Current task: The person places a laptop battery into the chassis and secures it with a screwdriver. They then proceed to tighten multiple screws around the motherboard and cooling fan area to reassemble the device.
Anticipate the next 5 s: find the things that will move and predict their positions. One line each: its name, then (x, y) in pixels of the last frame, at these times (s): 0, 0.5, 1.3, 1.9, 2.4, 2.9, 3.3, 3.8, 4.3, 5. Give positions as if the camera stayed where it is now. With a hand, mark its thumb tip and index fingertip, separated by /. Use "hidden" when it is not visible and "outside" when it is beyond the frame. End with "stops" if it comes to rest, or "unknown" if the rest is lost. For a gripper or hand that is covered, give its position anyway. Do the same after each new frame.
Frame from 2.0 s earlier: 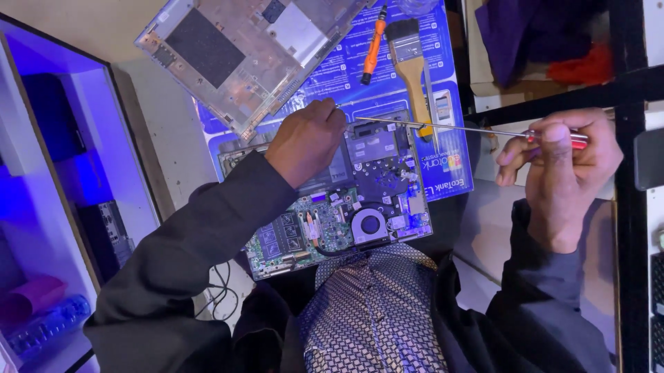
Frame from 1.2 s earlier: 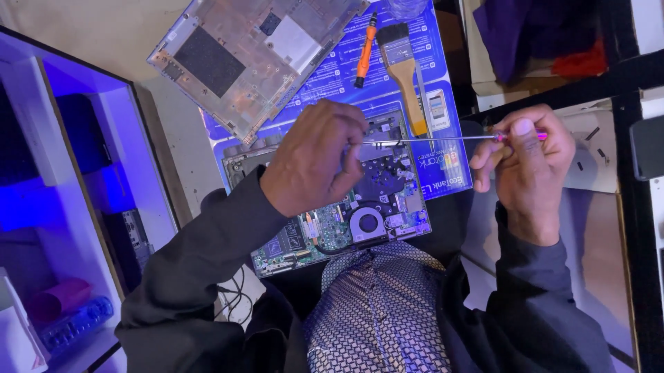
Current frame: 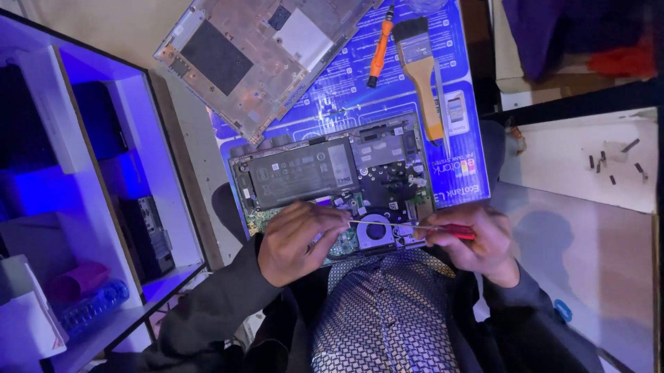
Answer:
long red-handled screwdriver: (417, 226) (396, 216) (415, 197) (439, 200) (443, 202) (391, 232) (393, 258) (395, 272) (393, 276) (397, 285)
left hand: (343, 226)/(348, 224) (318, 215)/(327, 220) (290, 234)/(289, 226) (253, 242)/(246, 236) (243, 235)/(235, 230) (280, 280)/(273, 272) (312, 278)/(301, 273) (317, 278)/(307, 276) (319, 282)/(304, 278) (313, 278)/(303, 281)
right hand: (434, 239)/(434, 217) (416, 223)/(413, 205) (460, 194)/(454, 182) (492, 191)/(474, 181) (496, 200)/(477, 186) (432, 241)/(444, 222) (429, 270)/(435, 251) (431, 286)/(432, 282) (429, 291)/(435, 287) (422, 294)/(419, 303)

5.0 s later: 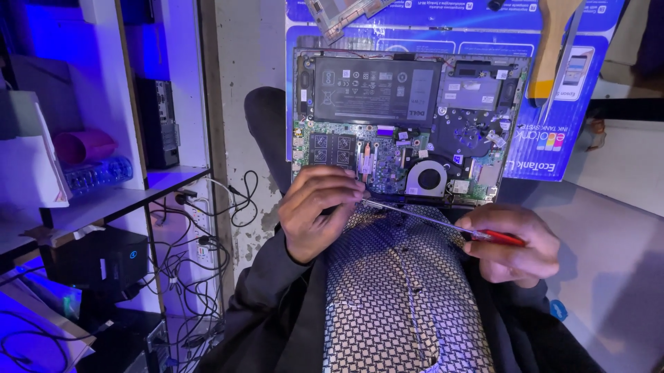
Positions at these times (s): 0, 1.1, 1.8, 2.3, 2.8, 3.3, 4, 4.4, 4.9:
long red-handled screwdriver: (448, 226) (447, 222) (447, 222) (482, 201) (479, 206) (474, 206) (467, 210) (511, 157) (438, 3)
left hand: (363, 197)/(356, 195) (369, 197)/(365, 191) (368, 186)/(369, 182) (324, 173)/(307, 170) (335, 187)/(326, 181) (336, 185)/(331, 182) (329, 178)/(329, 170) (321, 152)/(303, 117) (341, 119)/(327, 71)
right hand: (474, 240)/(468, 248) (458, 246)/(460, 243) (454, 244)/(458, 244) (524, 217)/(536, 216) (539, 226)/(562, 207) (535, 230)/(560, 210) (538, 247)/(559, 231) (626, 202)/(594, 168) outside

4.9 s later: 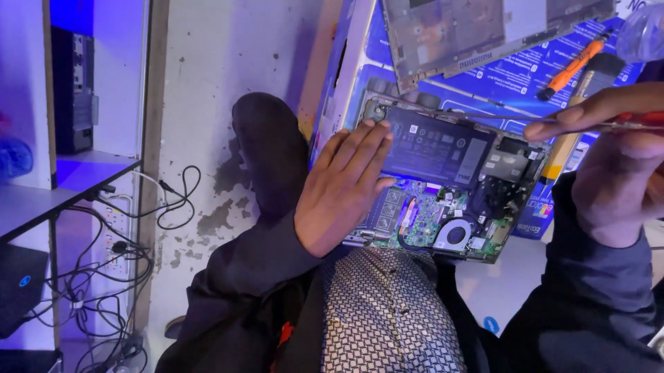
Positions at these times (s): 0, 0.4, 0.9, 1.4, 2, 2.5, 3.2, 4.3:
long red-handled screwdriver: (550, 121) (532, 111) (528, 122) (522, 135) (590, 184) (560, 317) (546, 293) (524, 327)
left hand: (391, 182)/(388, 132) (390, 174)/(390, 130) (388, 173)/(389, 133) (386, 171)/(390, 133) (386, 181)/(393, 142) (427, 265)/(434, 257) (426, 259)/(446, 252) (452, 329)/(456, 320)
right hand: (650, 148)/(592, 114) (643, 143)/(609, 127) (584, 131)/(581, 118) (525, 168)/(515, 149) (591, 221)/(627, 201) (602, 334)/(581, 319) (569, 309)/(554, 289) (563, 325)/(548, 315)

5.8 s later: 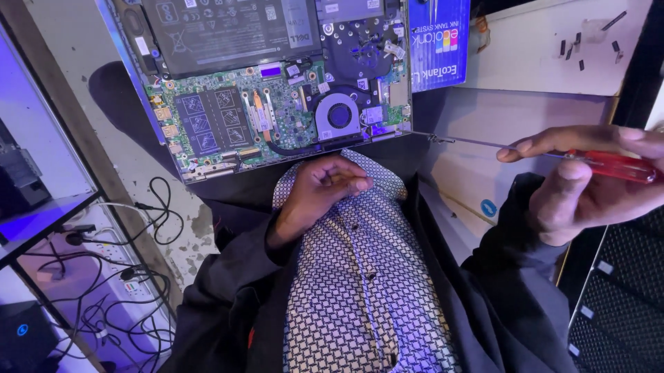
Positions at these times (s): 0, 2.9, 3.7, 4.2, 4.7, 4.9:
long red-handled screwdriver: (534, 151) (527, 114) (502, 165) (518, 162) (509, 149) (510, 141)
left hand: (361, 188)/(363, 175) (381, 141)/(366, 158) (405, 196)/(410, 177) (465, 148)/(468, 137) (437, 138)/(454, 131) (459, 139)/(449, 128)
right hand: (571, 167)/(650, 134) (558, 124)/(546, 136) (531, 169)/(524, 148) (473, 135)/(531, 112) (473, 145)/(509, 112) (468, 136)/(503, 102)

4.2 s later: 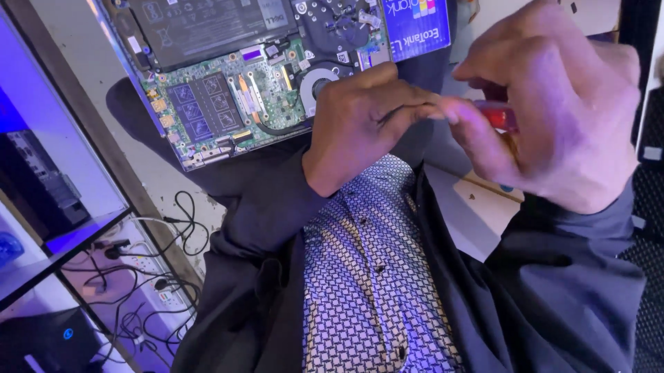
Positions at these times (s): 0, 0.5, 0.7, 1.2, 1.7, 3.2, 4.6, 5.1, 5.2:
long red-handled screwdriver: (472, 113) (458, 100) (463, 94) (466, 90) (509, 67) (513, 73) (483, 86) (481, 99) (481, 99)
left hand: (430, 113)/(431, 100) (406, 108)/(419, 98) (426, 105)/(414, 96) (425, 105)/(416, 96) (380, 110)/(366, 66) (275, 116)/(265, 85) (333, 137)/(327, 94) (336, 137)/(330, 103) (336, 139)/(331, 104)
right hand: (425, 93)/(477, 62) (425, 103)/(448, 62) (422, 96)/(449, 57) (434, 101)/(461, 59) (545, 56)/(538, 28) (603, 69)/(588, 33) (575, 79)/(556, 43) (578, 89)/(557, 62) (579, 93)/(559, 59)

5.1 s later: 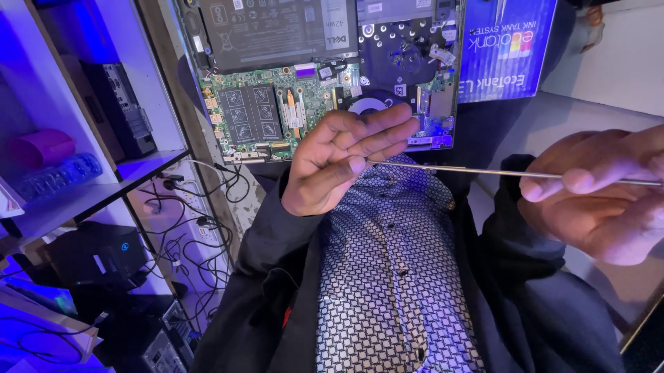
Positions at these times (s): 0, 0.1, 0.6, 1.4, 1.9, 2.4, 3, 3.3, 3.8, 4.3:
long red-handled screwdriver: (539, 175) (540, 176) (537, 199) (618, 192) (586, 193) (571, 233) (560, 235) (569, 223) (558, 225) (559, 215)
left hand: (364, 169)/(363, 139) (364, 170)/(364, 141) (368, 171)/(378, 136) (442, 162)/(454, 147) (440, 157)/(456, 149) (441, 153)/(454, 143) (450, 153)/(460, 140) stops
right hand: outside/(652, 172) outside/(657, 170) (631, 231)/(617, 219) outside/(657, 204) (606, 253)/(585, 246) (600, 249)/(631, 268) (604, 283)/(601, 253) (628, 281)/(630, 236) (588, 293)/(586, 263) (627, 278)/(612, 250)

